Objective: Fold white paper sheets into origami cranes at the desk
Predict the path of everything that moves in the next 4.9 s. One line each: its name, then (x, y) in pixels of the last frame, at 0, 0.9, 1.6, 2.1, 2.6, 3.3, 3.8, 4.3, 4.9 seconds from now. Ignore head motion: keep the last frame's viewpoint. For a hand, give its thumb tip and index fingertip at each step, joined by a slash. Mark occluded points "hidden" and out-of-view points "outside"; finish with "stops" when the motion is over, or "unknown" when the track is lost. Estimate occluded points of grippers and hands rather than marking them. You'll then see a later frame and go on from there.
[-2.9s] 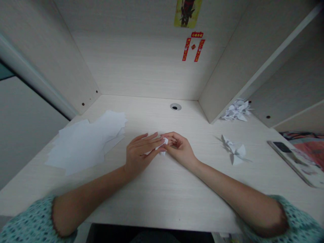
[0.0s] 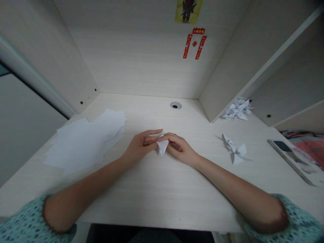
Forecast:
left hand: (162, 145)/(163, 131) (160, 141)/(161, 135) (161, 143)/(162, 136) (162, 140)/(163, 138) (161, 141)/(160, 147) (158, 137)/(160, 138) (156, 136)/(157, 145) (163, 143)/(161, 147) (155, 133)/(160, 139)
right hand: (165, 147)/(158, 142) (163, 145)/(162, 141) (163, 141)/(165, 137) (163, 143)/(159, 138) (160, 145)/(160, 148) (160, 148)/(161, 152) (159, 148)/(161, 154) (159, 148)/(163, 156) (158, 150)/(160, 154)

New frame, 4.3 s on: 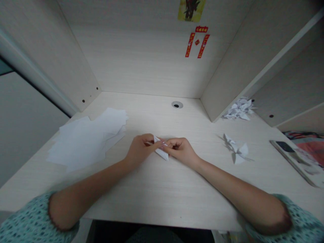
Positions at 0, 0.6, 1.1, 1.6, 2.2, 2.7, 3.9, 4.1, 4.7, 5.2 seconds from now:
partly folded white paper crane: (161, 147) (159, 144) (157, 138) (161, 134) (160, 136) (160, 135) (162, 131) (162, 133) (159, 135) (159, 134)
left hand: (164, 142)/(162, 146) (157, 132)/(162, 137) (150, 128)/(156, 129) unknown
right hand: (161, 147)/(164, 154) (159, 149)/(162, 153) (162, 145)/(161, 146) (168, 143)/(162, 131) (165, 145)/(162, 133) (167, 140)/(165, 138) (168, 141)/(165, 139) (166, 141)/(165, 141) (163, 144)/(164, 144) (166, 141)/(166, 142)

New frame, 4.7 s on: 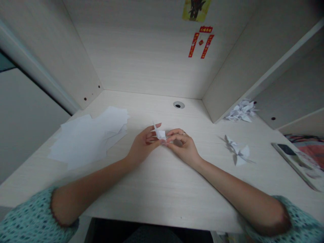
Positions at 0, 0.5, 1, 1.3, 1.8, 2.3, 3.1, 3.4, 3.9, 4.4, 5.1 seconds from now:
partly folded white paper crane: (160, 134) (161, 134) (159, 134) (160, 136) (160, 135) (161, 136) (163, 139) (166, 144) (165, 142) (164, 140) (162, 136)
left hand: (165, 141)/(160, 125) (166, 140)/(161, 125) (164, 139)/(159, 124) (165, 139)/(160, 124) (165, 140)/(161, 125) (166, 142)/(162, 126) (167, 145)/(167, 129) (170, 153)/(171, 137) (168, 149)/(168, 134) (165, 147)/(167, 134) (162, 137)/(165, 133)
right hand: (164, 144)/(166, 143) (167, 140)/(167, 142) (166, 143)/(164, 143) (165, 144)/(165, 144) (166, 143)/(164, 140) (165, 143)/(166, 144) (173, 145)/(169, 141) (171, 147)/(164, 140) (172, 143)/(168, 140) (174, 139)/(172, 137) (175, 137)/(173, 135)

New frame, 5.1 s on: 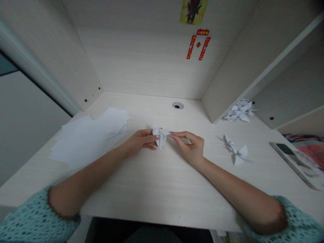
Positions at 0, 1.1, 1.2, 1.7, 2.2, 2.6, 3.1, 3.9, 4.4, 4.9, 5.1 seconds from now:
left hand: (161, 137)/(164, 133) (163, 142)/(163, 131) (163, 142)/(163, 131) (164, 143)/(165, 137) (162, 140)/(164, 132) (163, 142)/(167, 135) (163, 141)/(167, 136) (159, 139)/(162, 132) (162, 143)/(169, 137) (167, 151)/(168, 134) (164, 148)/(166, 137)
right hand: (173, 137)/(172, 135) (168, 144)/(164, 134) (167, 144)/(163, 134) (172, 141)/(164, 134) (170, 145)/(164, 133) (167, 148)/(162, 140) (166, 149)/(160, 142) (166, 143)/(169, 135) (168, 141)/(167, 133) (171, 144)/(167, 137) (171, 142)/(166, 135)

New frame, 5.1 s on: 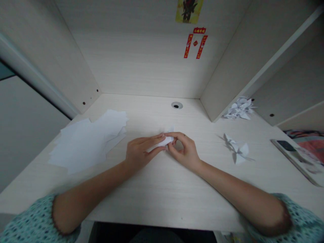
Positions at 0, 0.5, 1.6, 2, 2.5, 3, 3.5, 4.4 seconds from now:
left hand: (163, 150)/(165, 138) (162, 150)/(166, 142) (162, 143)/(161, 130) (161, 141)/(161, 132) (163, 145)/(163, 135) (162, 144)/(163, 134) (163, 146)/(163, 133) (161, 141)/(163, 138)
right hand: (170, 143)/(165, 136) (170, 142)/(165, 135) (167, 143)/(164, 136) (167, 143)/(162, 135) (167, 143)/(164, 138) (167, 143)/(162, 139) (165, 146)/(158, 141) (165, 144)/(165, 141)

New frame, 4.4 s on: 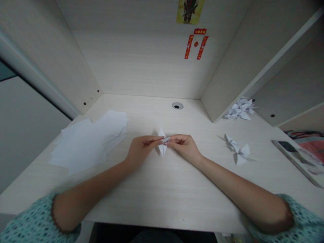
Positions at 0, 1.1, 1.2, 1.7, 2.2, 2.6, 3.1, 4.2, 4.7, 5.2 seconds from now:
partly folded white paper crane: (163, 142) (162, 139) (163, 141) (162, 143) (162, 145) (163, 146) (162, 148) stops
left hand: (162, 141)/(164, 139) (163, 142)/(158, 131) (163, 142)/(160, 133) (165, 143)/(164, 144) (163, 140)/(162, 146) (164, 142)/(161, 147) (163, 141)/(160, 150) (162, 140)/(163, 144) (159, 135)/(162, 141) (164, 142)/(158, 151)
right hand: (166, 144)/(166, 142) (166, 144)/(168, 142) (166, 144)/(168, 143) (165, 146)/(170, 142) (165, 144)/(167, 138) (164, 143)/(164, 147) (163, 146)/(164, 150) (162, 149)/(162, 154) (161, 150)/(163, 155) unknown

